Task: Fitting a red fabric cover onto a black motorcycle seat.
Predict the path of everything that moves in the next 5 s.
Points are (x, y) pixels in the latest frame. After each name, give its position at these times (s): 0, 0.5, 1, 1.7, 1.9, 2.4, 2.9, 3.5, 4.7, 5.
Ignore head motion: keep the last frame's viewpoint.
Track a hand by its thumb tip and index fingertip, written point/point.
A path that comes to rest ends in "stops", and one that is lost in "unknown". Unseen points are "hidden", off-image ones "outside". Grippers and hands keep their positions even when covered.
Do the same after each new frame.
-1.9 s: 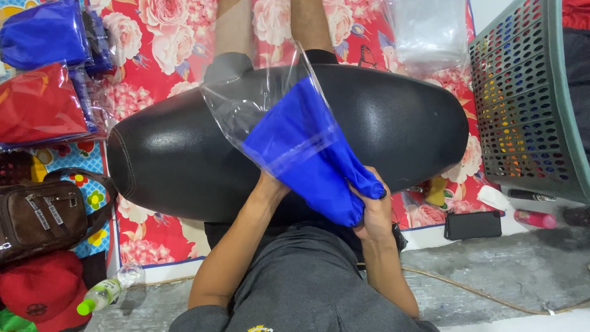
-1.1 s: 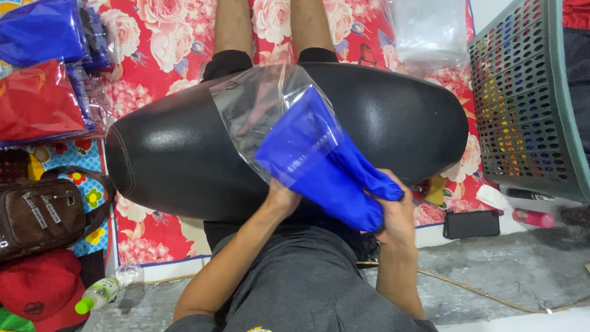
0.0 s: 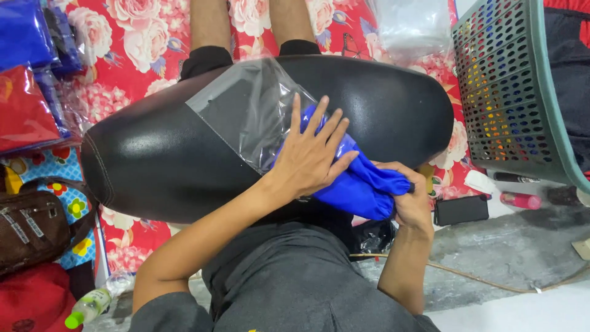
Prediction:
folded blue fabric cover: (343, 171) (335, 164) (310, 143) (286, 163) (283, 163) (290, 167) (288, 168) (283, 164) (298, 153) (295, 153)
clear plastic bag: (258, 115) (245, 117) (251, 82) (230, 107) (228, 107) (232, 111) (231, 112) (232, 116) (247, 116) (245, 119)
left hand: (357, 153)/(345, 120) (358, 174)/(353, 128) (291, 181)/(249, 116) (266, 185)/(248, 144) (254, 185)/(241, 142) (254, 180)/(239, 147) (238, 173)/(242, 171) (241, 169)/(240, 174) (304, 153)/(308, 133) (284, 155)/(294, 128)
right hand: (374, 181)/(375, 172) (367, 177)/(372, 162) (351, 188)/(350, 168) (319, 236)/(291, 198) (318, 235)/(292, 193) (323, 219)/(304, 197) (322, 225)/(303, 197) (320, 208)/(300, 197) (332, 183)/(321, 173) (339, 176)/(323, 168)

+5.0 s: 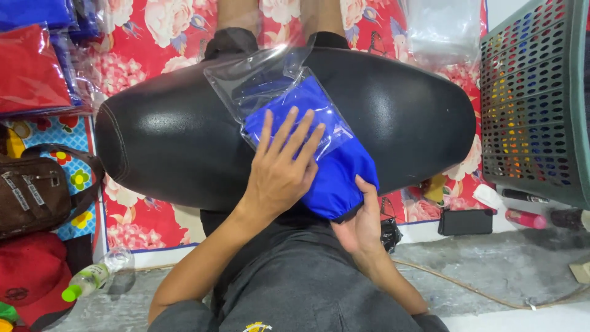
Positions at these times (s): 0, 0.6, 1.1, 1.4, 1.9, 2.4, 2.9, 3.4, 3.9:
folded blue fabric cover: (318, 148) (310, 136) (311, 136) (314, 135) (309, 122) (296, 100) (298, 99) (282, 86) (275, 80)
clear plastic bag: (275, 106) (276, 105) (277, 106) (278, 101) (275, 96) (275, 93) (282, 84) stops
left hand: (309, 149)/(325, 122) (325, 162)/(342, 134) (202, 37)/(200, 27) (183, 36)/(164, 8) (339, 189)/(341, 125) (319, 166)/(330, 122) (285, 137)/(295, 121) (296, 155)/(303, 144) (304, 145)/(310, 128)
right hand: (359, 177)/(341, 166) (354, 166)/(340, 155) (355, 170)/(343, 156) (356, 171)/(343, 157) (354, 149)/(344, 144) (347, 124)/(338, 124) (346, 132)/(331, 128) (329, 108)/(320, 110) (354, 84)/(326, 88)

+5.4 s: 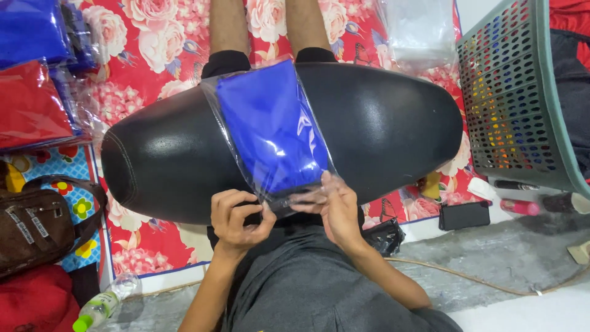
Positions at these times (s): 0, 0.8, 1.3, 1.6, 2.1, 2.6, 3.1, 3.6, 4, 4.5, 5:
left hand: (261, 198)/(258, 208) (298, 172)/(303, 140) (304, 200)/(313, 163) (310, 207)/(312, 170) (318, 176)/(331, 139) (306, 174)/(324, 146) (310, 176)/(309, 150) (315, 179)/(312, 152) (317, 179)/(318, 154) (317, 181)/(327, 145) (324, 188)/(334, 153)
right hand: (326, 171)/(316, 182) (296, 207)/(297, 159) (321, 175)/(314, 164) (324, 175)/(316, 165) (314, 197)/(316, 193) (286, 169)/(279, 147) (249, 167)/(234, 126) (248, 146)/(223, 123) (242, 129)/(219, 107) (250, 108)/(229, 84) (343, 42)/(331, 38)

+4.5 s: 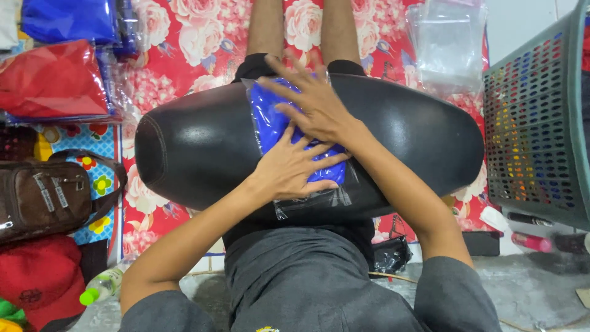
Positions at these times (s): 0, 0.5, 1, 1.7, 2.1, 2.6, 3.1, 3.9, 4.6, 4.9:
folded blue fabric cover: (297, 132) (292, 130) (301, 128) (278, 137) (279, 143) (222, 155) (109, 77) (40, 69) hidden hidden
clear plastic bag: (299, 140) (296, 142) (303, 140) (284, 147) (287, 152) (234, 164) (111, 83) (49, 71) hidden hidden
left hand: (334, 184)/(347, 151) (340, 191)/(353, 159) (268, 163)/(256, 173) (311, 176)/(297, 179) (311, 176)/(288, 157) (285, 169)/(284, 157) (93, 106)/(85, 87) (68, 78)/(66, 89) unknown
right hand: (278, 107)/(261, 82) (374, 54)/(362, 48) (348, 68)/(349, 65) (348, 157)/(361, 137) (374, 157)/(352, 155) (321, 170)/(328, 144) (323, 142)/(313, 113) (344, 144)/(348, 132) (443, 137)/(456, 132) outside

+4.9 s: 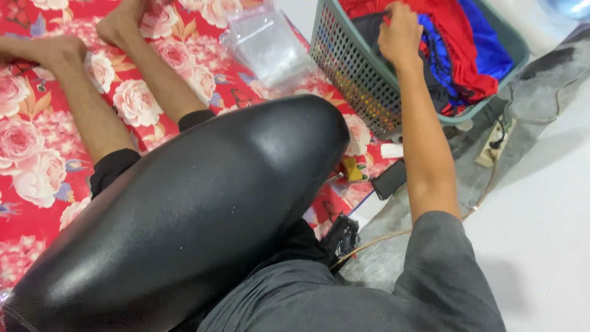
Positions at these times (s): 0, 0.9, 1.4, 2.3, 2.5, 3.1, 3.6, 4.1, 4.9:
red fabric cover with black trim: (438, 28) outside (187, 66) (105, 262) (100, 278) (131, 273) (131, 268) (147, 254) (138, 264)
right hand: (381, 26)/(383, 11) outside (226, 66)/(234, 44) (203, 114)/(185, 103) (203, 106)/(190, 95) (201, 170)/(201, 165) (184, 204)/(165, 189) (181, 203)/(176, 200) (190, 201)/(192, 204)

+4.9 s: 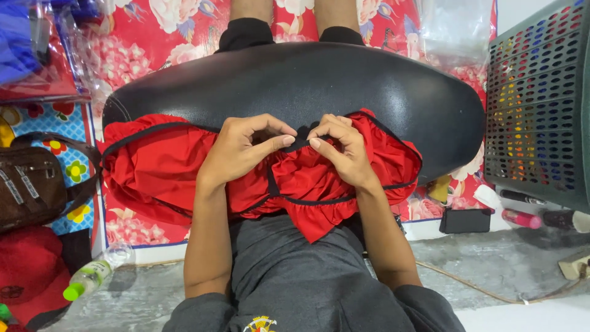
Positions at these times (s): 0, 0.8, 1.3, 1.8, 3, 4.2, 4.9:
red fabric cover with black trim: (263, 177) (259, 177) (260, 177) (261, 176) (247, 177) (254, 180) (250, 181)
left hand: (288, 141)/(289, 136) (285, 142)/(293, 129) (275, 133)/(281, 147) (289, 151)/(291, 142) (261, 133)/(270, 141) (278, 157)/(287, 158) (278, 146)/(281, 150)
right hand: (311, 139)/(308, 143) (313, 134)/(315, 138) (319, 134)/(319, 145) (315, 136)/(314, 146) (376, 154)/(375, 169) (348, 160)/(349, 154) (373, 147)/(370, 159)

